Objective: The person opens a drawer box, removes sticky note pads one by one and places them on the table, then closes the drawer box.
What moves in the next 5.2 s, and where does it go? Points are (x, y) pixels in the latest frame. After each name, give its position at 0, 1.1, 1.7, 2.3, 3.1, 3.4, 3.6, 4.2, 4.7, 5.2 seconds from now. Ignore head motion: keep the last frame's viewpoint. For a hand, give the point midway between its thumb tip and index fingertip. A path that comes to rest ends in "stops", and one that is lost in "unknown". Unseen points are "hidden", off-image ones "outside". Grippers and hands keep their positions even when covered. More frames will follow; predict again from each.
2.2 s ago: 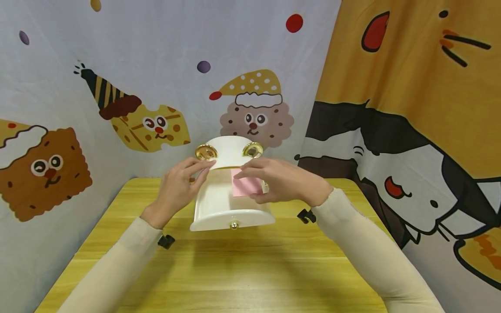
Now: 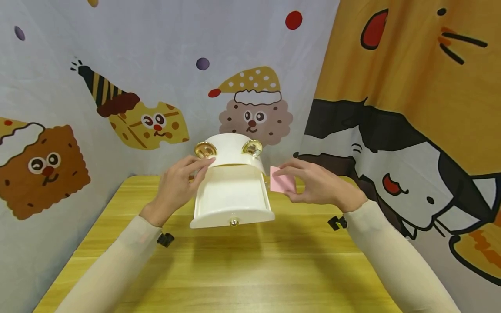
pink sticky note pad: (283, 180) (296, 181) (296, 184) (297, 187) (296, 191) (296, 193) (295, 194) (295, 196) stops
right hand: (283, 186) (296, 188) (297, 190) (297, 192) (296, 194) (296, 196) (296, 197) (295, 200) stops

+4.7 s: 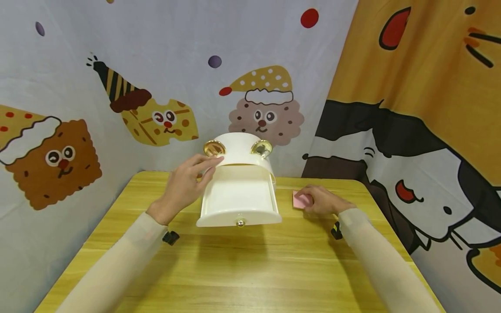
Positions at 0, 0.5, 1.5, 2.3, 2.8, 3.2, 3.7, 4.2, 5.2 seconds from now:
right hand: (302, 205) (302, 206) (299, 209) (299, 208) (298, 206) (296, 208) (292, 209) (292, 211) (291, 216)

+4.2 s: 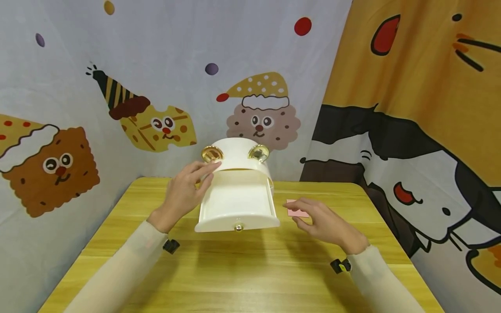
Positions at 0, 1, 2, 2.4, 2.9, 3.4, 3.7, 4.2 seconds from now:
right hand: (289, 214) (288, 219) (280, 227) (273, 230) (258, 236) (249, 237) (245, 235) (239, 233)

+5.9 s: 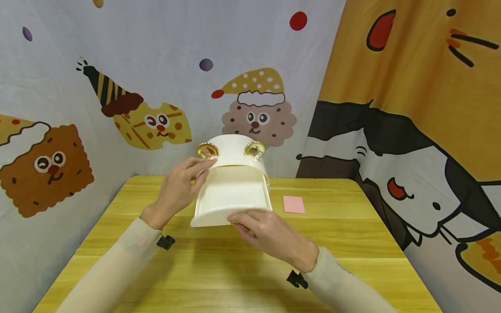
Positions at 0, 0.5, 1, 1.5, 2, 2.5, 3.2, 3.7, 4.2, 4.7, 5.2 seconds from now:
white arched drawer with gold knob: (233, 201) (233, 199) (233, 196) (233, 193) (233, 190) (232, 188) (232, 185) (232, 182) (232, 181) stops
right hand: (234, 225) (235, 221) (235, 216) (235, 211) (233, 207) (232, 204) (232, 199) (231, 195) (231, 193) (231, 190) (230, 187)

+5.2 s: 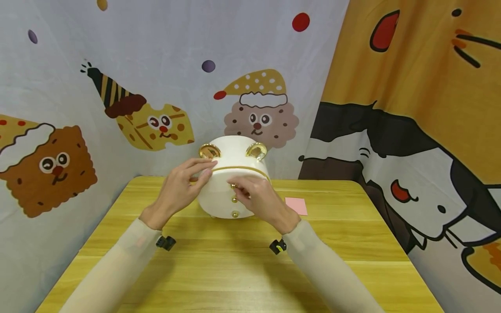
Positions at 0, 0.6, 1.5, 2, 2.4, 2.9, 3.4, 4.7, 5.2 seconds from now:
right hand: (232, 189) (233, 186) (233, 184) (233, 185) (233, 186) (232, 191) (234, 197) (233, 202) (233, 202)

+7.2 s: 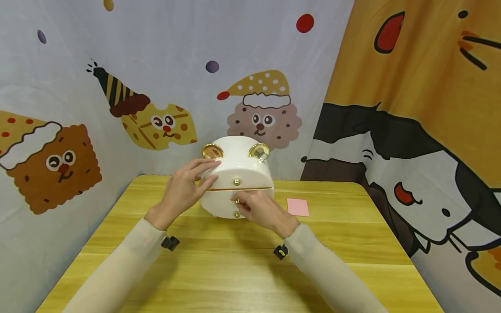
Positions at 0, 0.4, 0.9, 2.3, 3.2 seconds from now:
right hand: (236, 204) (236, 207) (236, 210) (237, 218) (237, 222)

